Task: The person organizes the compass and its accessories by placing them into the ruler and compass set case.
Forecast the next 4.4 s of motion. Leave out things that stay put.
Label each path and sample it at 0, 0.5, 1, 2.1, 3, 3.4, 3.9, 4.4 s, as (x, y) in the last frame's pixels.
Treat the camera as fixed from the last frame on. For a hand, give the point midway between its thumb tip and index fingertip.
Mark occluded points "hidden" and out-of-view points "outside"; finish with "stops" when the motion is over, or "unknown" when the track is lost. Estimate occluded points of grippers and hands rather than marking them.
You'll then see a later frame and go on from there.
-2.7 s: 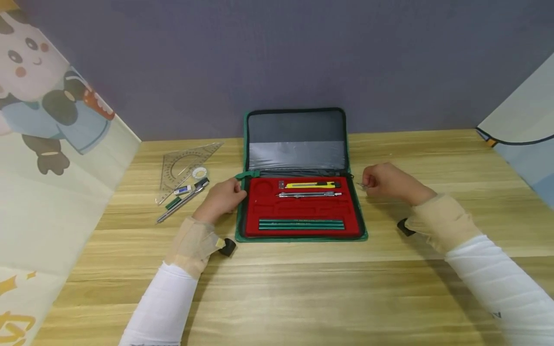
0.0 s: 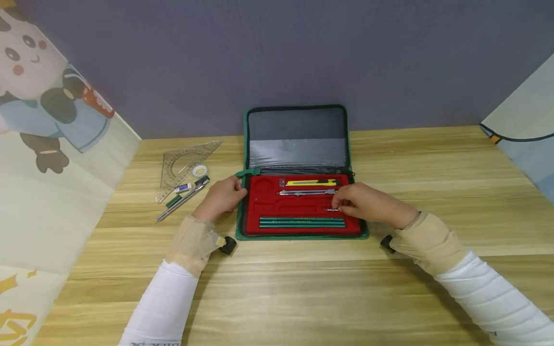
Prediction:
right hand: (340, 212) (340, 210) (344, 196) (358, 190) stops

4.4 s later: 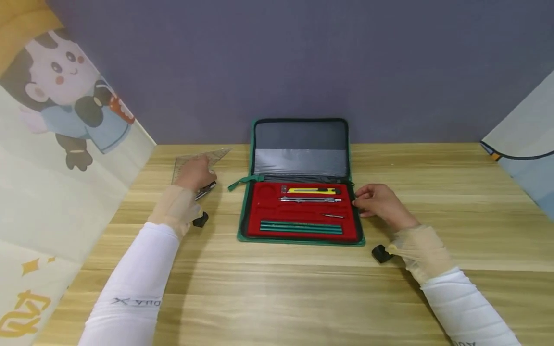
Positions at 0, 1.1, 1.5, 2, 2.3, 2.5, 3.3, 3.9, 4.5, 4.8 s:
small white tape roll: hidden hidden (219, 169) (235, 169) (247, 171) (255, 175) (268, 185) (269, 187) stops
left hand: (211, 169) (213, 176) (222, 169) (238, 169) (250, 171) (259, 174) (273, 186) (274, 190) stops

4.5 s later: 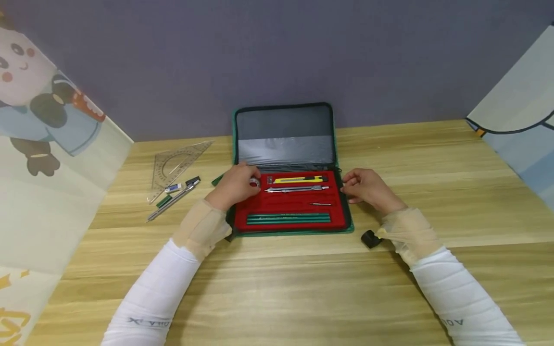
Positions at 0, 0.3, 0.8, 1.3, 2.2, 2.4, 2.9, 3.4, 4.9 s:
silver drawing compass: (174, 200) (174, 200) (174, 200) (174, 200) hidden hidden (184, 191) (184, 191) (193, 193)
left hand: (260, 184) (260, 184) (260, 183) (260, 183) (214, 174) (201, 175) (185, 190) (180, 197) (186, 199)

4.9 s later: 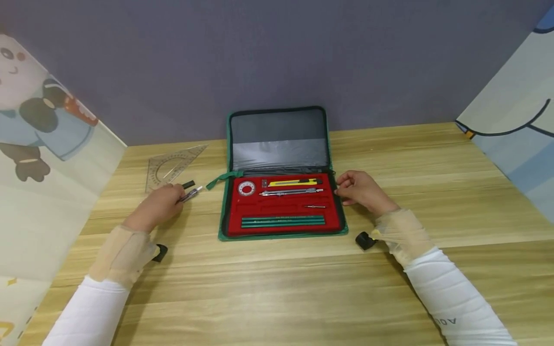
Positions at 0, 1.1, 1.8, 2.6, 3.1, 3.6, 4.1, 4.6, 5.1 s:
silver drawing compass: (187, 197) (208, 199) (232, 199) (256, 199) (276, 200) (291, 200) (301, 201) (307, 199) (310, 198)
left hand: (181, 203) (203, 200) (221, 203) (249, 202) (270, 204) (285, 205) (297, 203) (307, 198) (309, 199)

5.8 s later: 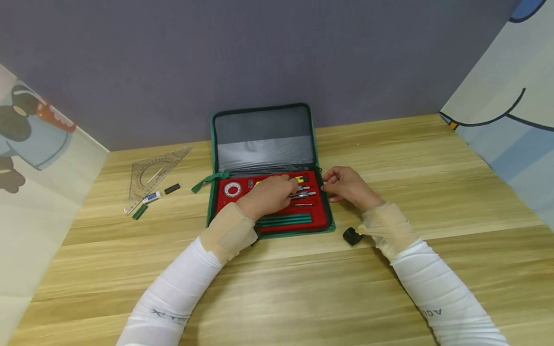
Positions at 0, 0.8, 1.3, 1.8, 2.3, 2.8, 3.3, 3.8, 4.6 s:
silver drawing compass: (296, 196) (294, 197) (293, 198) (293, 198) (293, 198) (292, 198) (284, 199) stops
left hand: (294, 199) (293, 198) (293, 199) (294, 198) (293, 198) (293, 199) (282, 196) (259, 194) unknown

